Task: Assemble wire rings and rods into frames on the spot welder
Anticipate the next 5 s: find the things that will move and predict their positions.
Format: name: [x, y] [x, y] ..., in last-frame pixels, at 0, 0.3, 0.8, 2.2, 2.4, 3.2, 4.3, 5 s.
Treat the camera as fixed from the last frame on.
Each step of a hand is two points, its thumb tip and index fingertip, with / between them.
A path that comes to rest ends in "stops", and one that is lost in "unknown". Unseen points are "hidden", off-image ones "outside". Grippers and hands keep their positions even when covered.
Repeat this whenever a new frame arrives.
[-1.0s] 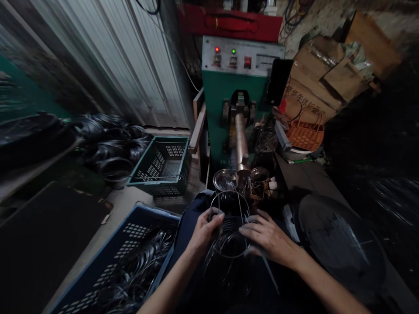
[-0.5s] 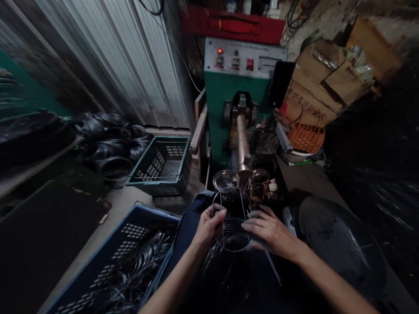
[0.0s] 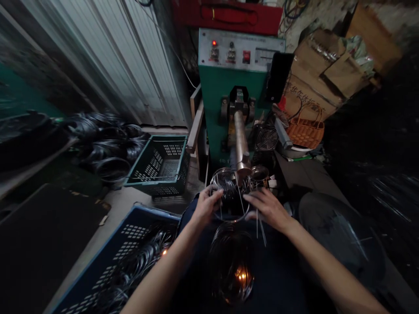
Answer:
wire ring with cross rods: [230, 195] [226, 176] [223, 173] [246, 194] [247, 206] [253, 184] hidden hidden
bunch of straight wire rods: [261, 225] [284, 209] [282, 196] hidden hidden hidden [289, 215] [294, 226]
left hand: [225, 192]/[220, 194] [222, 170]/[218, 173] [220, 169]/[216, 172] [200, 222]/[202, 214] [200, 219]/[202, 214] [220, 219]/[217, 209] [225, 226]/[221, 213] [239, 235]/[239, 239]
right hand: [247, 217]/[243, 202] [261, 194]/[258, 192] [275, 204]/[271, 207] [235, 215]/[239, 214] [242, 223]/[244, 220] [259, 193]/[261, 190] [277, 222]/[275, 220] [282, 225]/[280, 227]

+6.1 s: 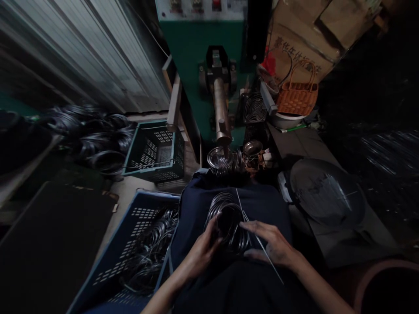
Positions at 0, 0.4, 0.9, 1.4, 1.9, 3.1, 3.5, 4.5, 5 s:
wire ring with cross rods: [228, 227] [214, 226] [218, 211] [243, 198] [244, 192] [243, 180] [235, 157] [227, 160] [227, 195]
bunch of straight wire rods: [261, 242] [261, 237] [249, 250] [244, 230] [245, 224] [245, 206] [246, 186] [246, 188] [261, 188]
left hand: [221, 235]/[220, 212] [190, 232]/[189, 214] [203, 210]/[200, 193] [227, 201]/[225, 186] [228, 196]/[226, 182] [228, 181]/[226, 169] [224, 160]/[221, 151] [219, 154]/[218, 155] [220, 186]/[218, 192]
right hand: [249, 254]/[242, 224] [248, 245]/[241, 220] [237, 246]/[227, 221] [237, 227]/[226, 208] [239, 220]/[227, 202] [240, 204]/[228, 190] [235, 180]/[233, 174] [232, 179]/[229, 177] [262, 193]/[264, 189]

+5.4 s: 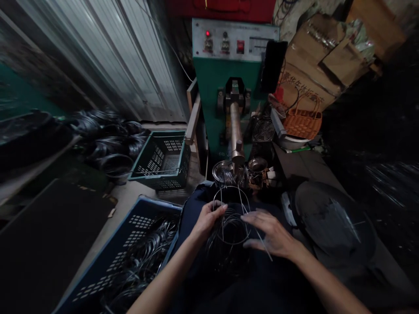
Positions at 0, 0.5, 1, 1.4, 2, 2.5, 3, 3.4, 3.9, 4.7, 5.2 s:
wire ring with cross rods: [231, 215] [229, 211] [230, 205] [229, 202] [225, 166] [223, 161] [259, 179] [257, 174] hidden hidden hidden
wire ring with cross rods: hidden hidden hidden hidden hidden hidden hidden hidden [234, 247] [247, 219] [251, 211]
bunch of straight wire rods: [261, 238] [260, 237] [262, 230] [261, 227] hidden hidden hidden hidden [272, 196] hidden hidden
left hand: [229, 205]/[224, 210] [226, 200]/[221, 207] [225, 194]/[221, 201] [223, 193]/[220, 198] [221, 159]/[217, 163] [219, 155]/[216, 160] [249, 202]/[247, 194] [225, 230]/[223, 228] [232, 259]/[236, 240] [232, 212]/[232, 203] [237, 208]/[235, 196]
right hand: [249, 241]/[244, 221] [244, 237]/[238, 217] [245, 230]/[240, 211] [243, 226]/[238, 209] [239, 164]/[241, 169] [237, 160]/[242, 165] [271, 177]/[273, 181] [274, 184]/[275, 184] [273, 206]/[275, 197] [239, 251]/[232, 219] [243, 239]/[235, 212]

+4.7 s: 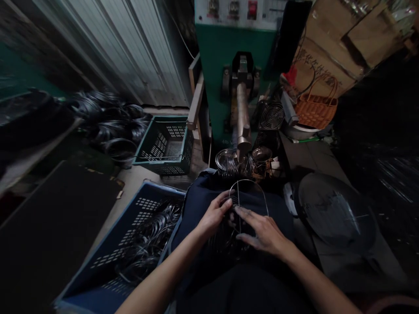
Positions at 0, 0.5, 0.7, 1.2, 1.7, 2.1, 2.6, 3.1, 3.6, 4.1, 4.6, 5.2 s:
wire ring with cross rods: [249, 208] [253, 200] [254, 197] [255, 189] [252, 183] [244, 153] [244, 149] [234, 183] [232, 189] [235, 194] [238, 199] [231, 203]
bunch of straight wire rods: hidden hidden hidden hidden hidden hidden hidden hidden hidden [340, 215] [315, 191] [268, 241]
left hand: [235, 201]/[235, 191] [240, 197]/[238, 184] [240, 194]/[239, 182] [241, 187]/[238, 175] [238, 179]/[237, 168] [233, 151]/[231, 144] [233, 147]/[231, 140] [233, 179]/[229, 181] [233, 184]/[224, 186] [238, 187]/[227, 193] [239, 189]/[227, 195] [228, 191]/[222, 200]
right hand: [240, 237]/[235, 207] [244, 226]/[237, 200] [246, 222]/[237, 197] [248, 215]/[238, 192] [245, 205]/[239, 184] [247, 171]/[248, 167] [247, 166]/[248, 163] [259, 203]/[259, 190] [308, 216]/[310, 214] [324, 215]/[325, 213] [306, 199]/[307, 201] [249, 226]/[240, 213]

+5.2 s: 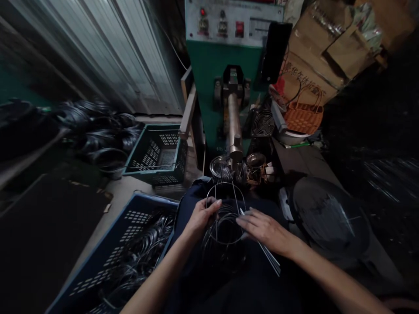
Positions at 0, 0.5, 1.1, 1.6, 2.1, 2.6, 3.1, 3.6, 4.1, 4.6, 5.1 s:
wire ring with cross rods: [226, 213] [228, 210] [227, 202] [227, 199] [219, 164] [219, 157] [236, 192] [260, 170] [257, 167] hidden hidden
bunch of straight wire rods: [265, 250] [267, 252] [269, 240] [270, 237] [267, 165] [256, 155] [264, 179] [266, 189] [266, 197] [268, 199] [282, 221]
left hand: [223, 200]/[217, 209] [223, 197]/[217, 205] [221, 189]/[219, 197] [221, 187]/[219, 194] [217, 157]/[210, 162] [215, 148]/[210, 155] [229, 176]/[225, 183] [245, 208]/[243, 197] [220, 221]/[224, 222] [224, 268]/[229, 239] [235, 258]/[236, 234]
right hand: [245, 236]/[235, 222] [247, 230]/[238, 222] [247, 222]/[239, 213] [247, 218]/[238, 210] [250, 161]/[247, 167] [236, 156]/[241, 162] [248, 178]/[255, 184] [268, 166]/[270, 169] [265, 208]/[268, 211] [266, 213]/[271, 213] [266, 233]/[264, 230]

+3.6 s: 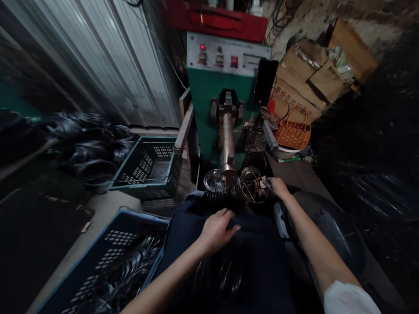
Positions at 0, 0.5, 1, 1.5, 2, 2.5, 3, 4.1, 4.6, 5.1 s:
wire ring with cross rod: hidden hidden [221, 265] [221, 261] [237, 244] [243, 235] [245, 223] [245, 215] [244, 213] [244, 210]
bunch of straight wire rods: [259, 205] [261, 214] [262, 217] [277, 241] [256, 305] [254, 295] [254, 273] [254, 264] [255, 266] [254, 261]
left hand: [239, 227]/[237, 215] [213, 242]/[217, 243] [216, 300]/[222, 264] [228, 286]/[229, 256] [222, 234]/[225, 219] [229, 239]/[228, 216] [230, 223]/[230, 204] [229, 219]/[230, 200] [228, 219]/[228, 199] [227, 217]/[227, 197]
right hand: [262, 181]/[264, 184] [259, 227]/[263, 230] [261, 232]/[265, 232] [261, 255]/[259, 252] [235, 286]/[224, 256] [239, 271]/[226, 246] [242, 254]/[229, 233] [242, 245]/[230, 226] [241, 245]/[230, 227] [240, 241]/[228, 222]

